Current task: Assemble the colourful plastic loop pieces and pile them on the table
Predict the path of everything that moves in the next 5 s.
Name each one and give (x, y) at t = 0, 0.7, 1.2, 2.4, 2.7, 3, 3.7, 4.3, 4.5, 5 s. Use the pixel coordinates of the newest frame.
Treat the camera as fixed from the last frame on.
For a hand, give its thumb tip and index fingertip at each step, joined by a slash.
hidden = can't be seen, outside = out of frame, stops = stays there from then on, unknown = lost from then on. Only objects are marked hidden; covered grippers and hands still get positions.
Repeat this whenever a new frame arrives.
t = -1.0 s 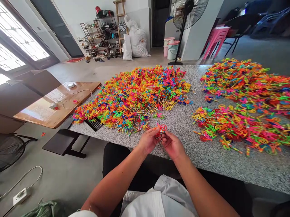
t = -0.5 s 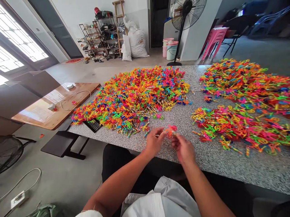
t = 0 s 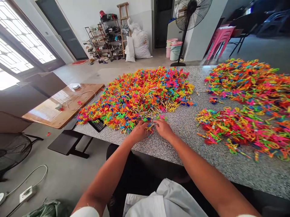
light blue and orange loop piece: (150, 127) (151, 129) (157, 125) (239, 102) hidden hidden hidden hidden hidden hidden
green and pink loop piece: (163, 117) (163, 117) (163, 117) (163, 117) (162, 118) (154, 122) (161, 130) (162, 132) (164, 135) (174, 138)
left hand: (146, 130)/(150, 124) (152, 128)/(147, 128) (158, 127)/(155, 129) (157, 119)/(157, 117) (160, 120)/(159, 117) (152, 123)/(153, 122) (162, 130)/(160, 130) (162, 133)/(162, 133) (164, 135)/(163, 136) (172, 139)/(168, 143)
right hand: (156, 126)/(152, 124) (161, 127)/(161, 127) (165, 126)/(163, 127) (241, 108)/(239, 109) (177, 117)/(176, 118) (156, 132)/(157, 132) (167, 131)/(165, 130) (167, 134)/(166, 133) (168, 137)/(166, 136) (172, 141)/(171, 139)

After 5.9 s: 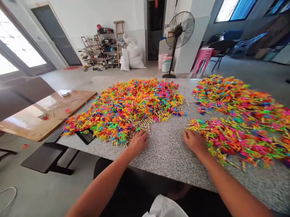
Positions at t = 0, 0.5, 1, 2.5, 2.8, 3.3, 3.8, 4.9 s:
small heap of colourful loop pieces: (236, 139) (251, 136) (254, 136) stops
yellow and pink loop piece: hidden hidden hidden hidden (146, 130) (147, 133) (153, 136) (155, 145)
orange and blue loop cluster: hidden hidden hidden (168, 138) (166, 148) stops
left hand: (149, 139)/(150, 136) (151, 136)/(152, 134) (151, 136)/(151, 133) (152, 134)/(155, 131) (146, 133)/(146, 134) (146, 135)/(145, 136) (153, 139)/(151, 140) (155, 148)/(155, 144)
right hand: (186, 133)/(184, 132) (212, 126)/(210, 125) (194, 121)/(191, 117) (168, 134)/(166, 134) (159, 125)/(155, 123) (159, 130)/(159, 130) (156, 140)/(156, 140) (160, 144)/(160, 144)

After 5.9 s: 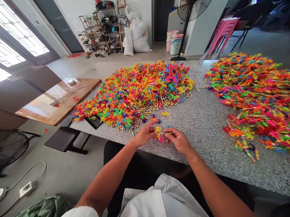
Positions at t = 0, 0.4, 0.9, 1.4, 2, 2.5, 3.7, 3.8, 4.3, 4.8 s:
yellow and pink loop piece: (159, 133) (167, 130) hidden hidden hidden hidden hidden hidden hidden hidden
dark blue and orange loop piece: (155, 119) (155, 119) (157, 120) (155, 125) (156, 123) (160, 129) (163, 135) (163, 136) (169, 135) (170, 135)
left hand: (160, 134)/(160, 122) (161, 131)/(162, 120) (155, 123)/(154, 116) (149, 123)/(151, 119) (154, 129)/(154, 127) (158, 132)/(158, 132) (164, 137)/(161, 139) (163, 137)/(161, 140) (164, 136)/(162, 140) (166, 138)/(166, 141)
right hand: (165, 134)/(163, 133) (173, 132)/(171, 130) (168, 119)/(165, 117) (162, 116)/(161, 115) (161, 118)/(162, 119) (167, 126)/(168, 125) (169, 133)/(169, 136) (169, 134)/(169, 137) (174, 134)/(173, 137) (171, 136)/(172, 138)

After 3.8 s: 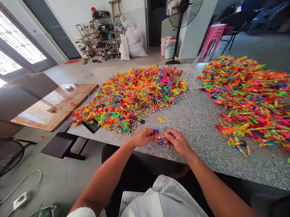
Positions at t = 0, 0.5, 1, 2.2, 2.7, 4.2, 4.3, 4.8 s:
dark blue and orange loop piece: (159, 136) (164, 135) (165, 135) (147, 128) (157, 131) (165, 137) (179, 127) hidden
left hand: (159, 137)/(157, 140) (160, 137)/(158, 140) (163, 139)/(163, 142) (150, 129)/(147, 128) (161, 135)/(157, 135) (162, 139)/(162, 136) (161, 133)/(161, 129) (157, 125)/(159, 123)
right hand: (164, 134)/(165, 137) (169, 134)/(169, 137) (167, 136)/(168, 138) (161, 113)/(161, 112) (163, 129)/(163, 129) (169, 136)/(170, 139) (183, 127)/(185, 130) (176, 116)/(174, 112)

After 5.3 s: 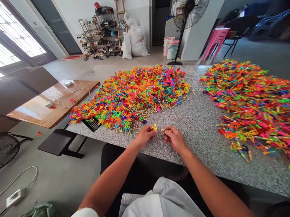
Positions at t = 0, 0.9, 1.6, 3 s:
yellow plastic loop piece: (155, 128) (158, 133) (158, 137) (156, 134)
small patterned stick: (164, 130) (164, 135) (164, 138) (161, 136)
left hand: (159, 132)/(154, 131) (160, 133)/(158, 134) (160, 137)/(159, 138) (158, 135)/(156, 138)
right hand: (164, 131)/(165, 130) (164, 134)/(164, 134) (165, 136)/(164, 136) (162, 135)/(160, 137)

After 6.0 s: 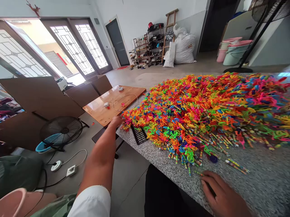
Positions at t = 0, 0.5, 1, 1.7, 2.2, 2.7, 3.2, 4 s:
yellow plastic loop piece: hidden hidden hidden hidden hidden hidden (235, 206) outside
small patterned stick: hidden hidden hidden hidden hidden hidden (247, 212) outside
right hand: (203, 184)/(201, 179) (204, 184)/(201, 178) (204, 183)/(201, 178) (204, 182)/(201, 178) (205, 181)/(201, 175) (207, 187)/(202, 180) (248, 216)/(234, 209) outside

